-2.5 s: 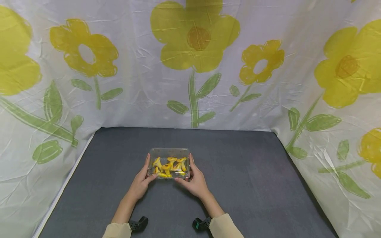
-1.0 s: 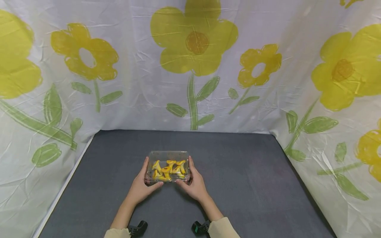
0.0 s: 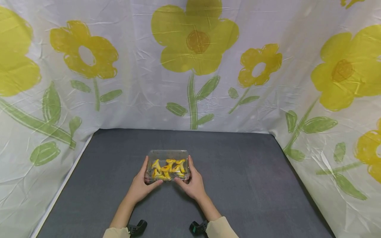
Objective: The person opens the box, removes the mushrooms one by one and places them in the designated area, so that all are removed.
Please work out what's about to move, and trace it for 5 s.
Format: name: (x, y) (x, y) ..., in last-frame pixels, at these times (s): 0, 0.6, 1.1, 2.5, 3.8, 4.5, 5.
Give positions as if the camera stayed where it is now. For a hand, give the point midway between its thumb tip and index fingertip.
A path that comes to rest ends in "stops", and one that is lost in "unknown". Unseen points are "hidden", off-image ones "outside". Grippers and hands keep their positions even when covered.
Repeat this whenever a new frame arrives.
right hand: (179, 166) (180, 166) (181, 166) (181, 164) (183, 166) (185, 175) (185, 175)

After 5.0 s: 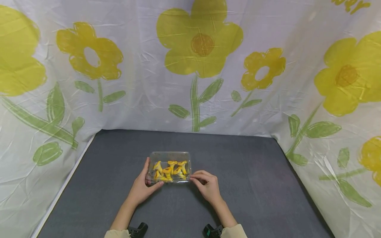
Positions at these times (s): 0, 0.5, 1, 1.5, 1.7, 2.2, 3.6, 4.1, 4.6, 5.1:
right hand: (187, 178) (188, 172) (189, 159) (189, 148) (189, 144) (189, 137) (189, 147) (189, 146) (185, 153) (179, 160)

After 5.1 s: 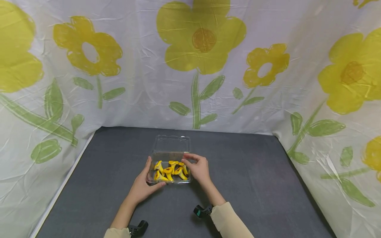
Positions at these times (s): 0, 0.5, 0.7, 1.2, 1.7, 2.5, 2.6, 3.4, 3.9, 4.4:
yellow chanterelle mushroom: (184, 167) (184, 167) (183, 166) (183, 166) (181, 163) (183, 158) (185, 157) (197, 154) stops
right hand: (180, 158) (179, 160) (180, 161) (180, 162) (179, 159) (183, 155) (184, 154) (196, 151) stops

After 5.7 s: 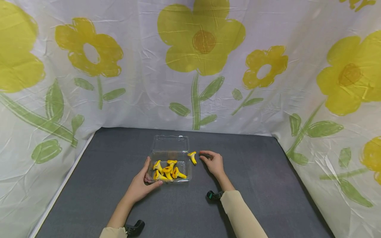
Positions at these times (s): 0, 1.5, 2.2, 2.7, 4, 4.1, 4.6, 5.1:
right hand: (196, 154) (193, 149) (179, 152) (172, 155) (170, 161) (170, 161) stops

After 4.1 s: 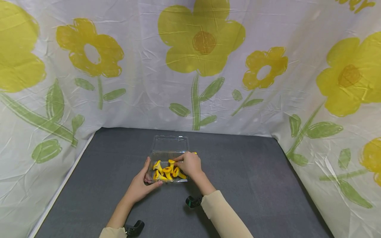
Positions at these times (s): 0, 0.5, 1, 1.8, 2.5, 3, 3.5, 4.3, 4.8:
yellow chanterelle mushroom: (171, 164) (172, 164) (174, 163) (176, 159) (187, 155) (199, 154) (203, 157) stops
right hand: (170, 161) (170, 160) (171, 159) (175, 153) (186, 150) (198, 150) (202, 153) stops

